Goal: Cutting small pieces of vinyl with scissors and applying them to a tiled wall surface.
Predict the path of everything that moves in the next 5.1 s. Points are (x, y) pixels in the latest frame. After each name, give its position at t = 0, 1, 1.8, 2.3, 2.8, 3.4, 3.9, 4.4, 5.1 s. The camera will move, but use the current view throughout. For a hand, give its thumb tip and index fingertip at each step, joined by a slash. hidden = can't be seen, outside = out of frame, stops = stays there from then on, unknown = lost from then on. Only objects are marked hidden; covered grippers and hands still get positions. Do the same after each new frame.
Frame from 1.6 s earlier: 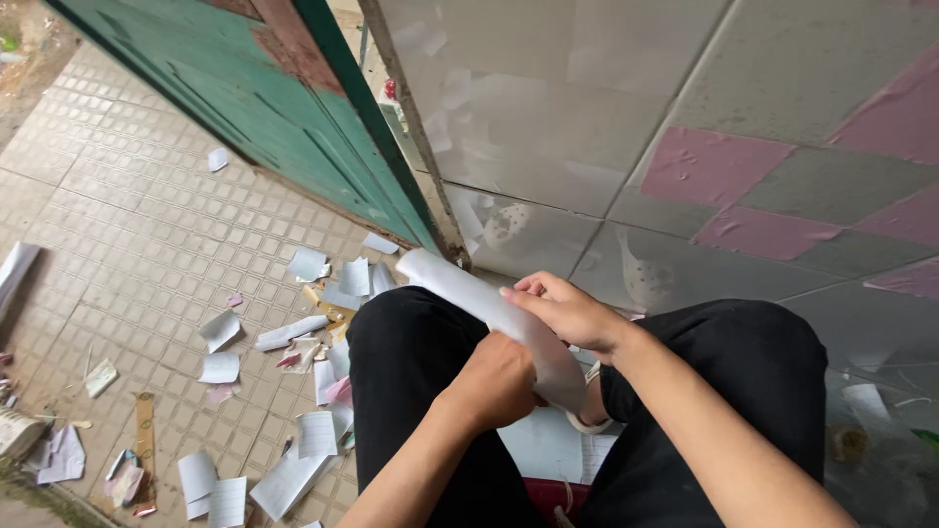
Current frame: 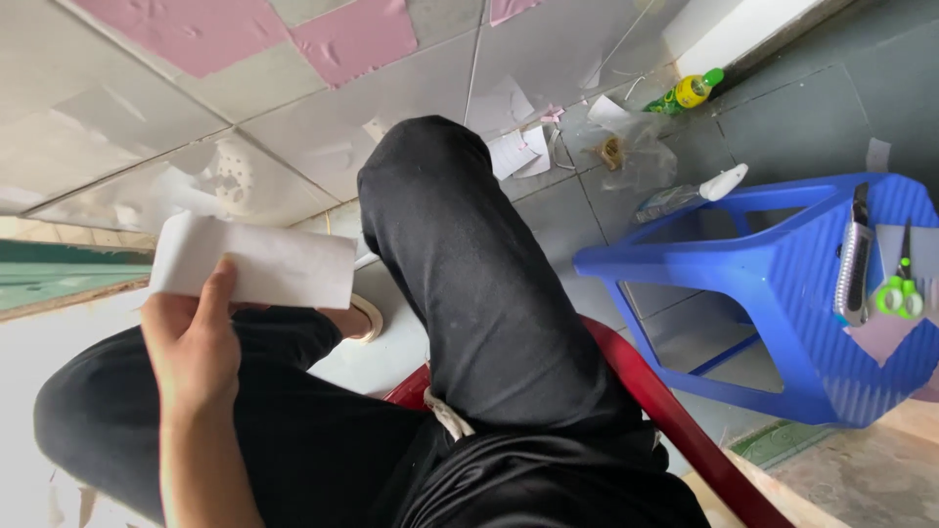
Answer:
long white vinyl strip: (252, 264) (300, 259) (284, 293) (336, 289) (345, 303) (349, 276) (316, 283) (274, 275) (289, 223)
green-handled scissors: (901, 282) hidden (296, 239) (286, 235) (272, 265) (286, 226) (321, 179) (319, 213) (357, 182)
left hand: (228, 260)/(243, 272) (267, 266)/(277, 253) (234, 299)/(245, 336) (316, 324)/(283, 270) (359, 306)/(320, 243) (307, 289)/(325, 270) (278, 281)/(278, 278) (227, 277)/(239, 269) (272, 317)/(286, 352)

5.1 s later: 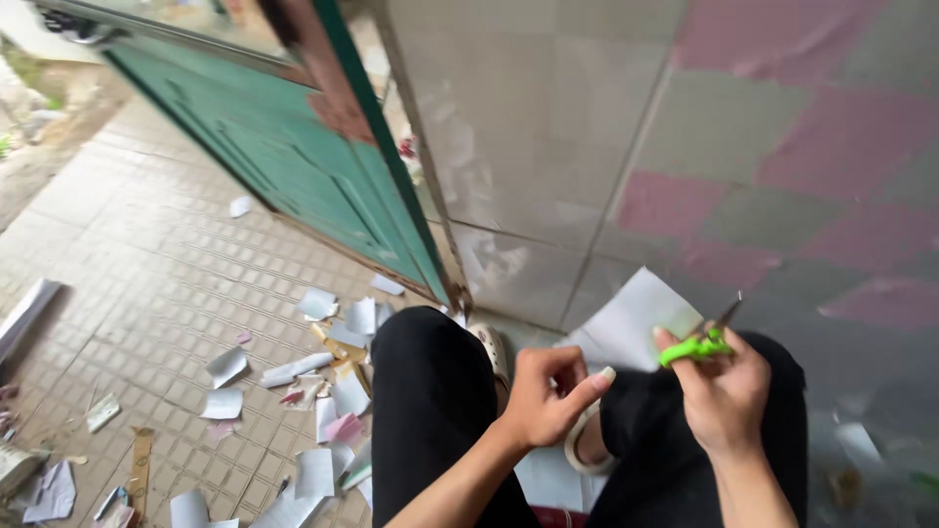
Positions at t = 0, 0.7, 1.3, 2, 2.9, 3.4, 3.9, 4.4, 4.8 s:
long white vinyl strip: (624, 326) (424, 194) (440, 170) (440, 156) (420, 189) (468, 275) (607, 325) (687, 215) (627, 137)
green-handled scissors: (707, 337) (493, 308) (473, 309) (474, 320) (511, 249) (612, 237) (795, 411) (857, 463) (594, 296)
left hand: (610, 371)/(583, 397) (423, 189)/(422, 186) (442, 161)/(444, 169) (442, 156)/(443, 165) (419, 174)/(420, 168) (490, 220)/(466, 209) (587, 407)/(616, 362) (636, 206)/(626, 172) (539, 101)/(536, 90)
right hand: (659, 337)/(691, 356) (484, 319)/(487, 309) (489, 321)/(470, 282) (495, 334)/(471, 293) (485, 257)/(514, 263) (542, 254)/(571, 278) (694, 354)/(735, 420) (711, 354)/(708, 387) (514, 334)/(538, 324)

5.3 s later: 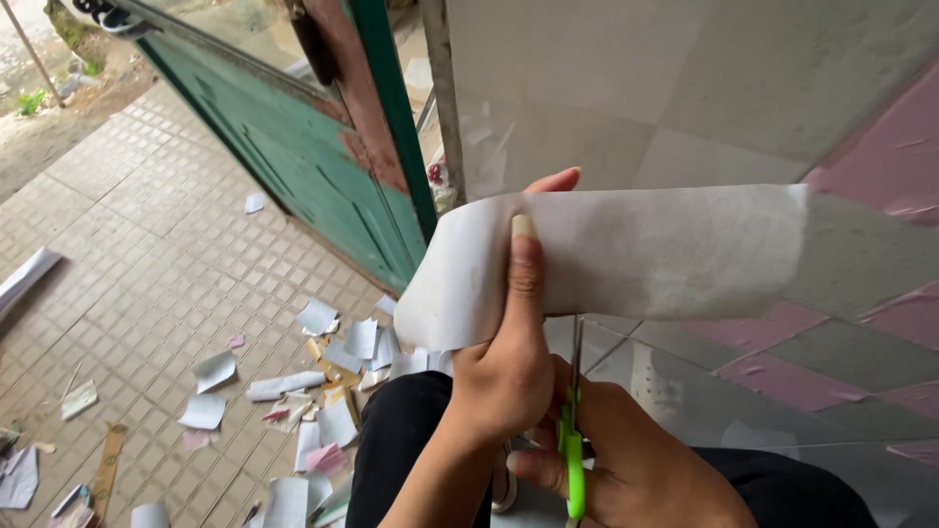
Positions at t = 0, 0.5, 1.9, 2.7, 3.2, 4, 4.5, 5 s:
long white vinyl strip: (587, 257) (585, 274) (616, 284) (619, 285) (593, 276) (641, 282) (636, 280) (645, 289)
green-handled scissors: (572, 425) (589, 429) (611, 415) (610, 412) (624, 409) (637, 409) (634, 400) (646, 392)
left hand: (518, 233)/(570, 183) (540, 244)/(589, 207) (581, 260)/(615, 235) (583, 260)/(611, 288) (617, 296)/(625, 289) (635, 303)/(625, 339) (635, 302)/(629, 352) (639, 310)/(626, 356)
right hand: (518, 463)/(511, 423) (538, 470)/(552, 455) (568, 452)/(599, 478) (553, 448)/(592, 466) (574, 448)/(587, 442) (584, 447)/(595, 448) (573, 430)/(597, 440) (586, 423)/(611, 432)

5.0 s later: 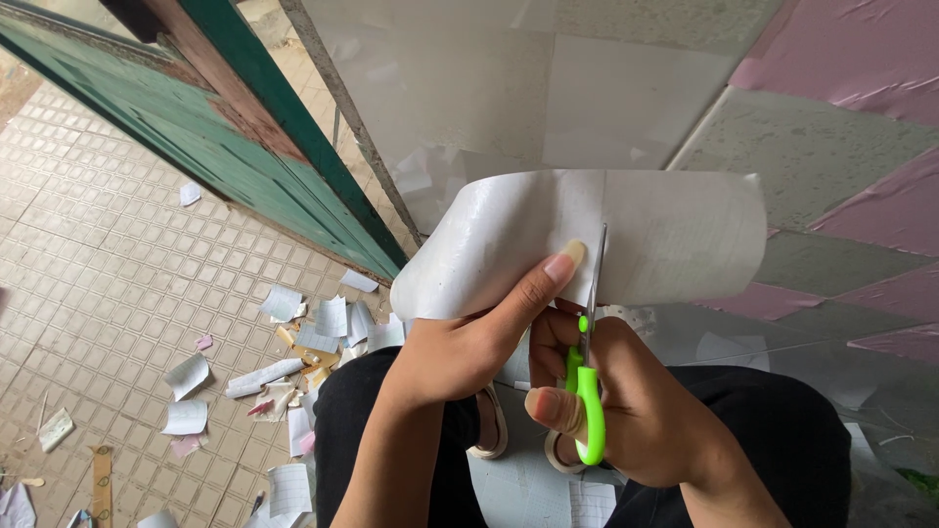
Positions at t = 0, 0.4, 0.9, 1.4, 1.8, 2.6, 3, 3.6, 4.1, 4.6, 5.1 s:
long white vinyl strip: (572, 235) (582, 238) (575, 245) (582, 248) (590, 249) (582, 259) (574, 261) (556, 256) (424, 231) (270, 317) outside
green-handled scissors: (587, 349) (597, 344) (604, 336) (617, 327) (620, 321) (620, 310) (630, 306) (635, 314) (711, 294) (677, 314) (612, 319)
small vinyl piece with green-printed backing: hidden hidden hidden hidden hidden hidden hidden (773, 313) (596, 240) (525, 323) (478, 342)
left hand: (568, 261)/(561, 313) (580, 266)/(572, 319) (585, 278)/(575, 328) (595, 282)/(575, 334) (597, 284)/(570, 330) (601, 288)/(558, 331) (609, 292)/(586, 331) (612, 288)/(615, 267) (509, 250)/(485, 225) (326, 337)/(329, 326) (346, 471)/(351, 490)
right hand: (521, 398)/(558, 395) (527, 390)/(574, 394) (540, 380)/(565, 385) (559, 371)/(567, 376) (562, 372)/(543, 336) (561, 348)/(592, 376) (568, 339)/(582, 364) (575, 329)/(565, 292) (696, 341)/(611, 349) (566, 331)/(639, 325) (520, 331)/(593, 342)

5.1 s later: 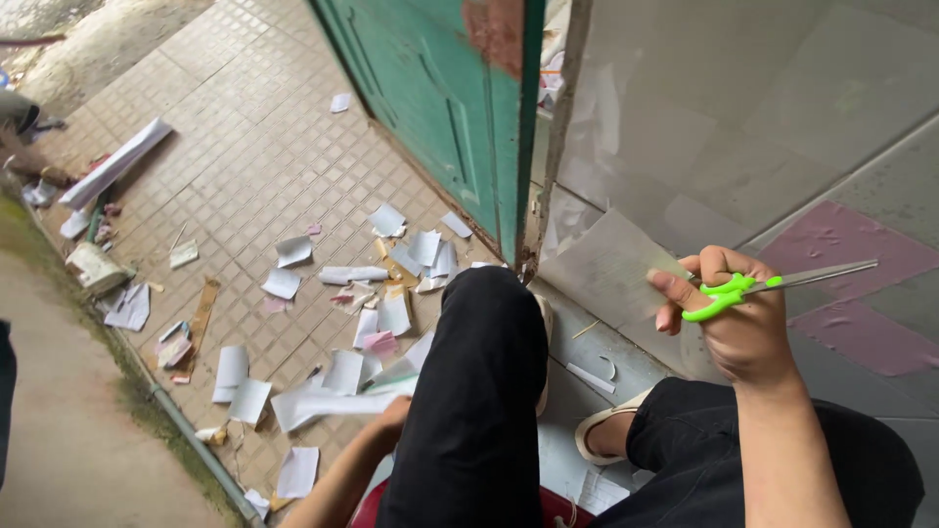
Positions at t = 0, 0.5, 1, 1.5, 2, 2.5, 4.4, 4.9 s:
green-handled scissors: (756, 286) (688, 278) (683, 287) (727, 268) (593, 294) (589, 324) hidden hidden
small vinyl piece with green-printed backing: (613, 271) (587, 260) (586, 260) (616, 210) (587, 97) (588, 98) (566, 301) (680, 376)
right hand: (656, 274)/(727, 302) (615, 275)/(644, 291) (627, 267)/(656, 298) (637, 241)/(688, 280) (554, 280)/(599, 292) (546, 312)/(600, 309) unknown

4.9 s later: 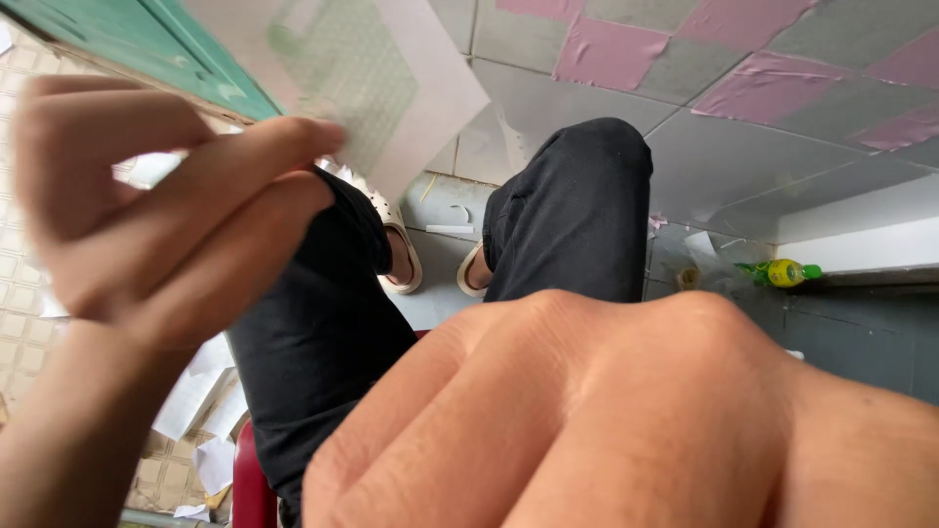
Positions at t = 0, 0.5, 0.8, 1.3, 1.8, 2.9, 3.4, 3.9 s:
green-handled scissors: hidden hidden (677, 84) outside outside (412, 59) (401, 3) (421, 31)
small vinyl piece with green-printed backing: (352, 73) (419, 49) (419, 43) outside outside outside outside outside
left hand: (284, 147)/(297, 188) (360, 143)/(363, 178) (351, 111)/(362, 167) outside outside outside outside outside

